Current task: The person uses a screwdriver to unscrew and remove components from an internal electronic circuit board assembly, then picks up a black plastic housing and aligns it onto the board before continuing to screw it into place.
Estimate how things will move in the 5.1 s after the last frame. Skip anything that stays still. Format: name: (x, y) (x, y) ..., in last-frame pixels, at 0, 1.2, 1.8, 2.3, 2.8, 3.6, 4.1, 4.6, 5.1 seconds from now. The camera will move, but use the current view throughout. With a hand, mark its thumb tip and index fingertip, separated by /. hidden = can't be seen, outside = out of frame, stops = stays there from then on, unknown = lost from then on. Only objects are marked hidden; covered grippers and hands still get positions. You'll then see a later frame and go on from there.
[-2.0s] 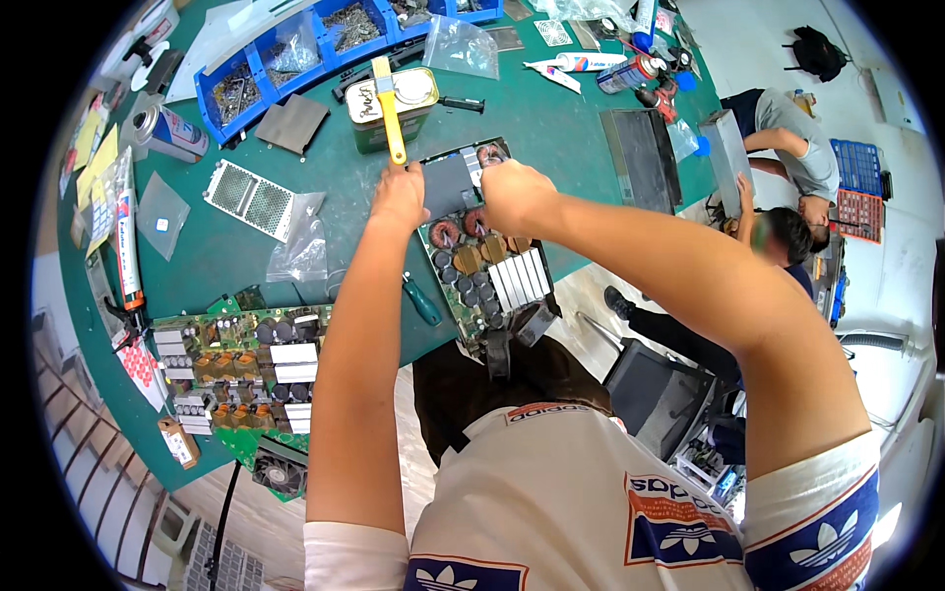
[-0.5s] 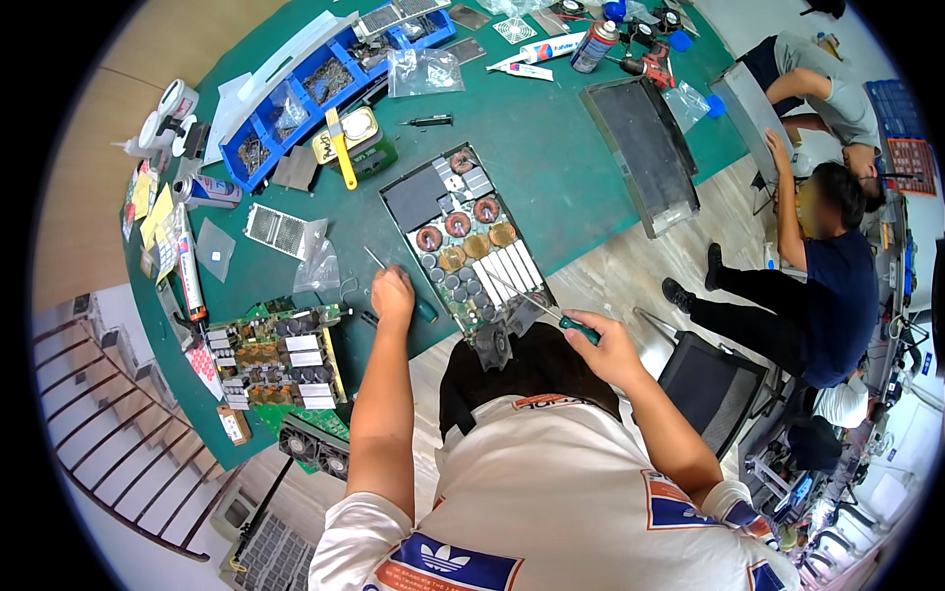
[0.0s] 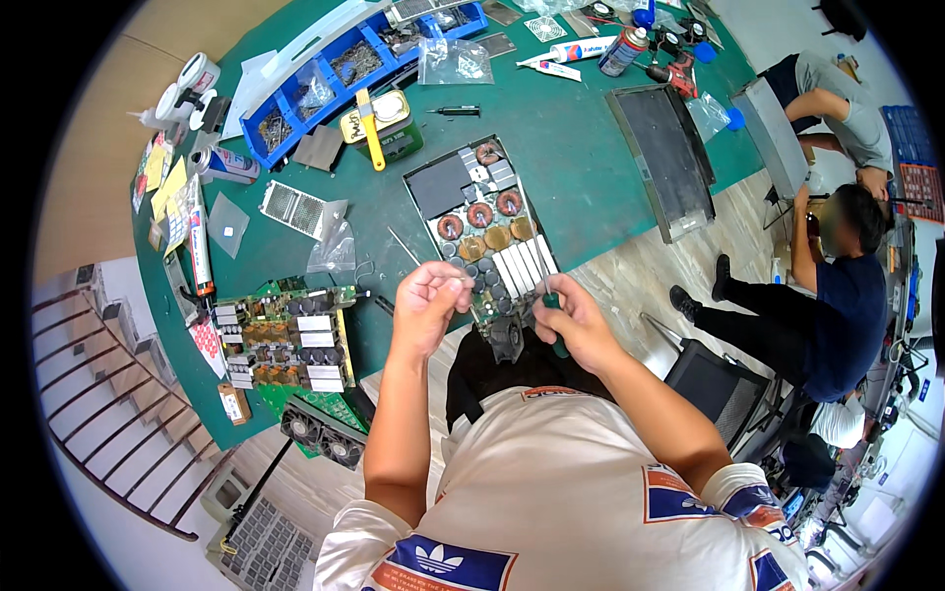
long screwdriver with green handle and orange end cap: (548, 298) (504, 304) (511, 267) (518, 252) (505, 282) (461, 279) (458, 279) stops
left hand: (454, 281)/(457, 275) (480, 322)/(483, 316) (452, 296)/(451, 292) (433, 234)/(430, 226) (429, 259)/(417, 250) (452, 267)/(446, 251) stops
right hand: (536, 306)/(534, 296) (486, 323)/(489, 325) (512, 280)/(495, 270) (519, 270)/(501, 257) (507, 288)/(494, 297) (462, 275)/(451, 288) (459, 275)/(446, 288) (459, 270)/(446, 285) (457, 268)/(441, 281)

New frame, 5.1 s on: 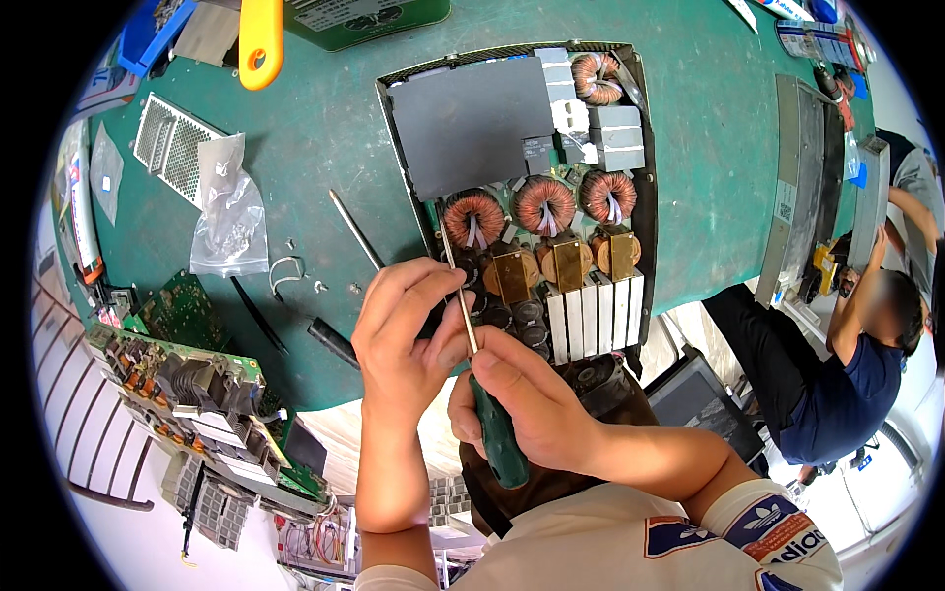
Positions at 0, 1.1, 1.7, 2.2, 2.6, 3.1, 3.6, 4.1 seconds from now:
long screwdriver with green handle and orange end cap: (475, 359) (487, 355) (481, 357) (478, 358) (490, 373) (444, 376) (439, 365) (441, 364)
left hand: (466, 301)/(455, 275) (466, 304)/(449, 272) (470, 303)/(441, 267) (470, 296)/(445, 262) (466, 289)/(455, 275) (452, 286)/(434, 277) (450, 275)/(434, 262) (454, 277)/(441, 258)
right hand: (483, 354)/(442, 364) (496, 342)/(450, 354) (490, 338)/(453, 354) (484, 346)/(438, 352) (521, 398)/(476, 336) (479, 415)/(420, 375) (461, 396)/(421, 362) (455, 401)/(428, 367)

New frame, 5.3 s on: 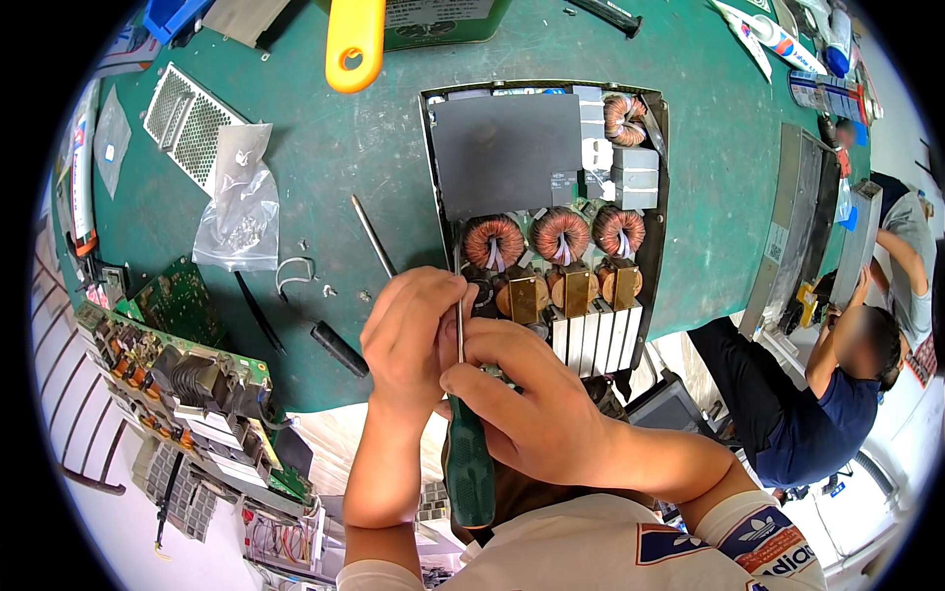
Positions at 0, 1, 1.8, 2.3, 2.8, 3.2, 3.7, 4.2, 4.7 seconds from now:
long screwdriver with green handle and orange end cap: (462, 378) (468, 386) (463, 375) (477, 383) (624, 291) (632, 247) (627, 247) (617, 261) (593, 270)
left hand: (460, 288)/(457, 281) (458, 299)/(458, 285) (452, 288)/(453, 277) (468, 300)/(468, 283) (537, 297)/(535, 241) (574, 310)/(541, 217) (582, 309)/(538, 216) (573, 316)/(529, 222) (560, 318)/(509, 226)
right hand: (469, 411)/(453, 380) (469, 417)/(456, 390) (469, 407)/(451, 374) (462, 417)/(464, 387) (608, 310)/(612, 276) (616, 260)/(621, 225) (617, 262)/(617, 225) (601, 279)/(607, 246) (556, 291)/(565, 251)

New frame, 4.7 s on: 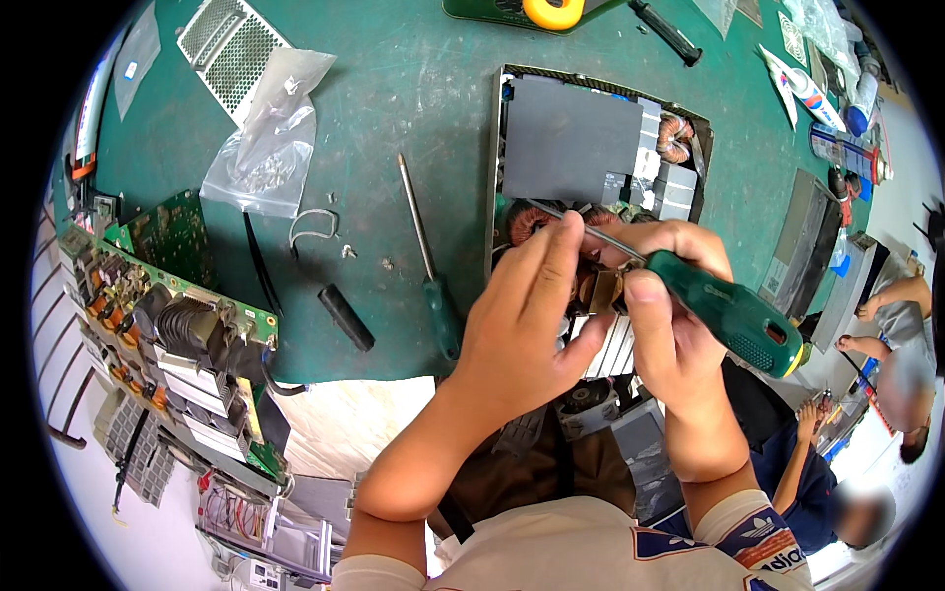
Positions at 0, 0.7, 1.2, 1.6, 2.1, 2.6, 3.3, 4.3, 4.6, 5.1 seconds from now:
long screwdriver with green handle and orange end cap: (654, 264) (610, 289) (594, 249) (602, 305) hidden hidden hidden hidden hidden hidden
left hand: (594, 311)/(576, 209) (630, 367)/(675, 334) (577, 359)/(653, 297) (604, 406)/(703, 381) (656, 348)/(740, 351) (634, 336)/(744, 312) (667, 333)/(741, 325) (470, 395)/(461, 383) (442, 398)/(435, 383) (441, 383)/(436, 370)
right hand: (617, 279)/(629, 242) (557, 310)/(573, 239) (553, 308)/(555, 207) (553, 312)/(534, 205) (605, 304)/(595, 209) (593, 319)/(609, 224) (597, 307)/(605, 219) (606, 290)/(622, 277) (600, 302)/(604, 262) (587, 305)/(614, 249)

